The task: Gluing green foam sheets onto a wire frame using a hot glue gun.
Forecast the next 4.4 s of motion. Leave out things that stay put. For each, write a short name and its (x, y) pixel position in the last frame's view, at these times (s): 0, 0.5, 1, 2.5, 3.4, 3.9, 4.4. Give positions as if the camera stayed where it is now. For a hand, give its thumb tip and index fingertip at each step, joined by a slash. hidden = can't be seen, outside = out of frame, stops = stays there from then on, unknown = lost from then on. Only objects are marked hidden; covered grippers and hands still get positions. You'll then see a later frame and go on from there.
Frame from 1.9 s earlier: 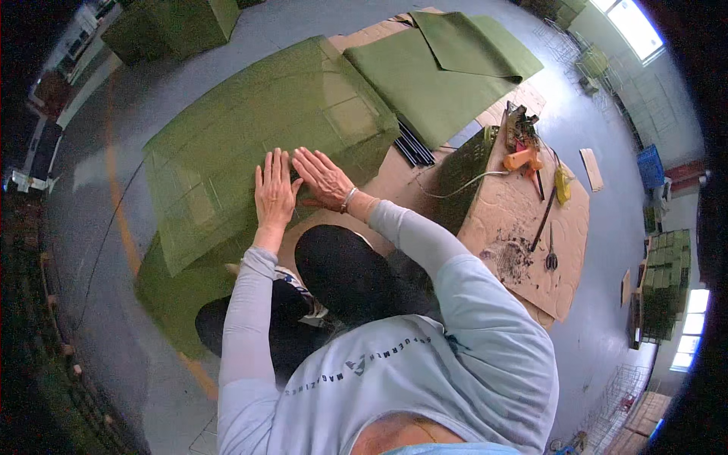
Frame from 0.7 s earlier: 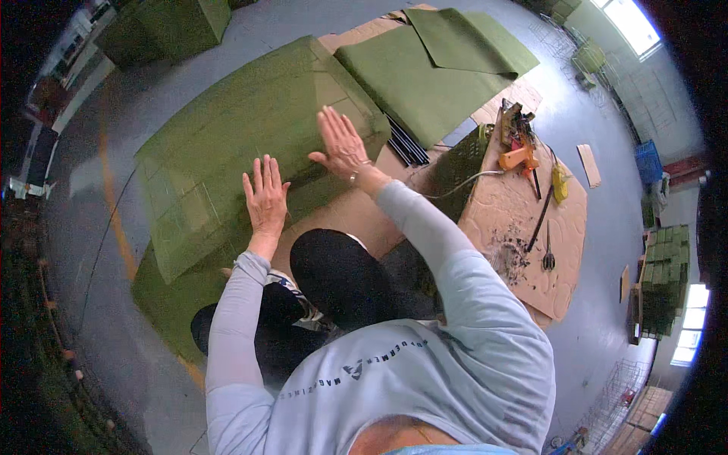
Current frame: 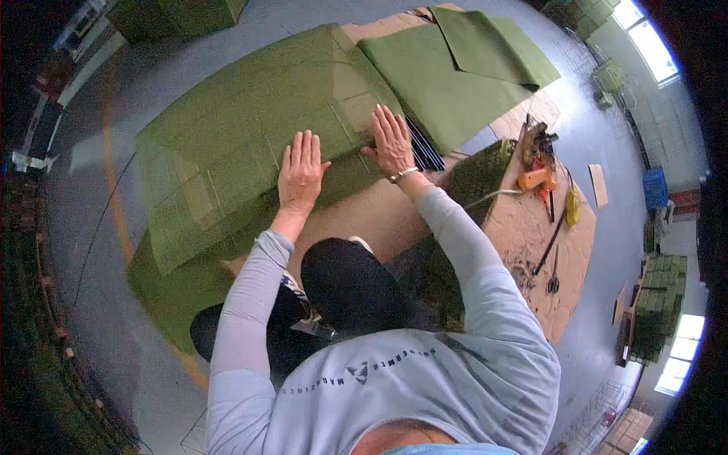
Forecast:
orange hot glue gun: (538, 175) (538, 175) (538, 175) (538, 175) (536, 170) (558, 167) (392, 134)
left hand: (329, 163)/(314, 135) (336, 142)/(319, 116) (325, 149)/(305, 120) (209, 221)/(186, 214) (189, 247)/(193, 223) (197, 244)/(199, 226) (197, 230)/(198, 221)
right hand: (360, 149)/(374, 112) (357, 106)/(365, 81) (341, 113)/(346, 85) (295, 137)/(309, 102) (516, 163)/(527, 178) (545, 166)/(542, 159) (388, 135)/(381, 108)

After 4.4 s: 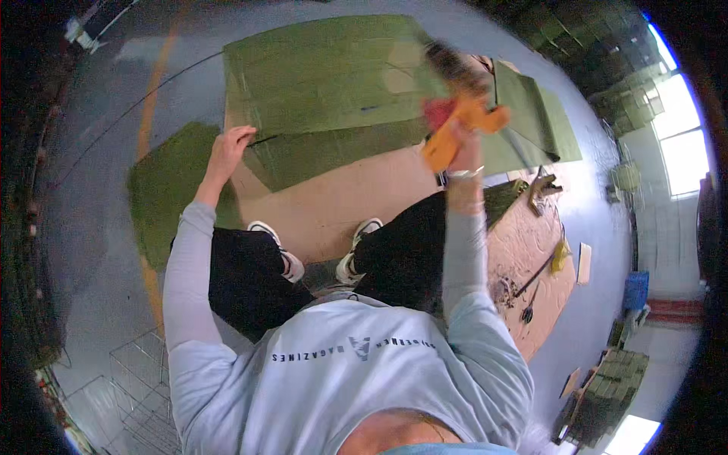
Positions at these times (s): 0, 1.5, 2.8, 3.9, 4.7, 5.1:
orange hot glue gun: (466, 110) (288, 182) (299, 179) (298, 181) (310, 177) (318, 178)
left hand: (248, 136)/(251, 131) (260, 118)/(252, 117) stops
right hand: (449, 122)/(449, 104) (296, 200)/(294, 194) (304, 197)/(305, 188) (299, 198)/(298, 191) (313, 192)/(313, 184) (317, 191)/(318, 184)

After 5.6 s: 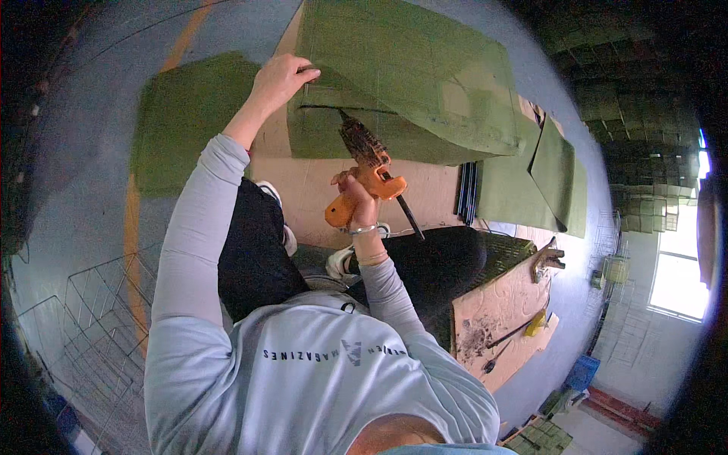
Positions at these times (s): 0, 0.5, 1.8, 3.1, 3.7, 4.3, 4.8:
orange hot glue gun: (372, 175) (369, 172) (391, 176) (423, 183) (437, 184) (431, 184) (418, 181)
left hand: (317, 73)/(306, 69) (318, 73)/(307, 67) (314, 71)/(302, 66) (318, 66)/(303, 62) (322, 57)/(305, 52) stops
right hand: (348, 179)/(351, 171) (343, 180)/(348, 168) (369, 177)/(375, 169) (404, 175)/(403, 173) (420, 174)/(417, 173) (412, 175)/(410, 175) (396, 177)/(398, 174)

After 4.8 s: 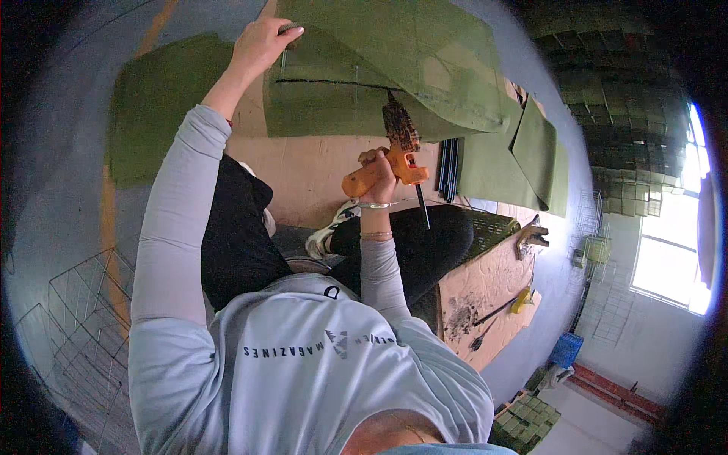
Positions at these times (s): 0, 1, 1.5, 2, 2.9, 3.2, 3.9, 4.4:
orange hot glue gun: (400, 157) (385, 154) (374, 151) (364, 149) (343, 145) (407, 162) (509, 282) (511, 268)
green foam sheet wrapping a wire frame: (391, 42) (392, 43) (392, 44) (391, 42) (391, 43) (396, 44) (402, 53) (401, 52)
left hand: (301, 29)/(289, 26) (301, 32)/(288, 26) (301, 31)/(287, 28) (304, 34)/(284, 26) (302, 34)/(286, 29) (296, 41)/(286, 39) (259, 65)/(263, 61) (250, 66)/(255, 63)
right hand: (378, 153)/(380, 150) (361, 152)/(362, 150) (349, 154)/(351, 148) (339, 152)/(342, 149) (318, 155)/(317, 150) (385, 170)/(381, 157) (511, 271)/(510, 265) (514, 262)/(510, 259)

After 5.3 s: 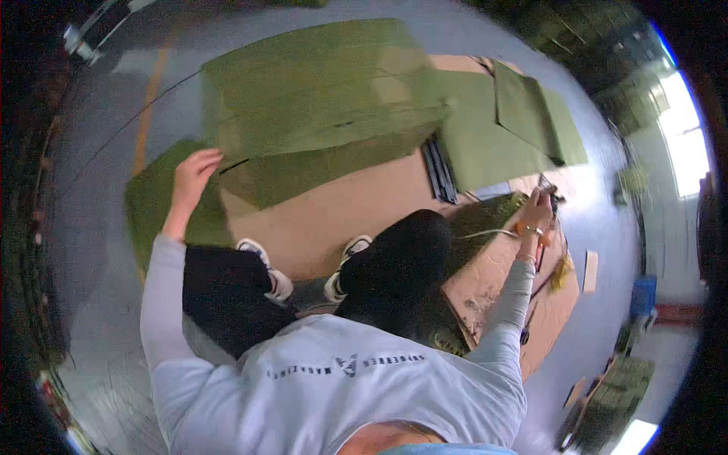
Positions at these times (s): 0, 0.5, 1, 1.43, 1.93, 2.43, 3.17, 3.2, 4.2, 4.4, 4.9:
green foam sheet wrapping a wire frame: (318, 89) (279, 87) (277, 97) (282, 96) (283, 96) (277, 98) (287, 94) (288, 94) (302, 89) (301, 89) (299, 94)
left hand: (213, 167)/(216, 158) (206, 162)/(205, 155) (233, 161)/(234, 163) (238, 160)/(238, 159) (239, 160)/(245, 159) (221, 168)/(228, 184) (232, 181)/(225, 194) (233, 181)/(225, 194) (225, 185)/(217, 189) (227, 179)/(205, 158) (230, 185)/(219, 175)
right hand: (530, 188)/(531, 194) (223, 152)/(222, 148) (235, 168)/(231, 166) (240, 182)/(233, 177) (243, 187)/(236, 181) (240, 188)/(235, 185) (257, 185)/(260, 189) (256, 182)/(258, 186) (244, 179)/(248, 187) (241, 177)/(244, 186) (240, 177)/(242, 183)

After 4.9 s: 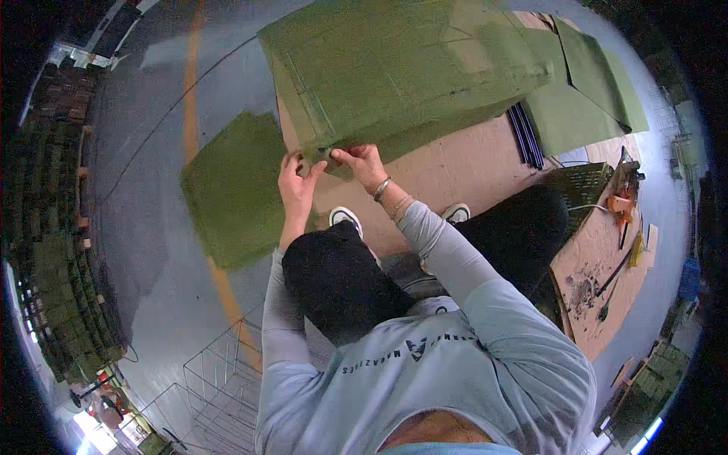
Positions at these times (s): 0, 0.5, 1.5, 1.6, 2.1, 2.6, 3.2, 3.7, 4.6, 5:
left hand: (325, 163)/(307, 153) (321, 159)/(314, 162) (350, 165)/(332, 124) (352, 165)/(335, 124) (354, 139)/(341, 114) (337, 155)/(344, 155) (336, 149)/(334, 145) (342, 145)/(337, 137) (363, 141)/(358, 136) (363, 138)/(355, 146)
right hand: (333, 153)/(335, 159) (334, 152)/(338, 161) (334, 147)/(339, 157) (334, 147)/(340, 155) (336, 148)/(343, 157) (338, 153)/(340, 155) (354, 156)/(357, 159) (366, 131)/(373, 143) (380, 129)/(386, 141) (377, 140)/(380, 141)

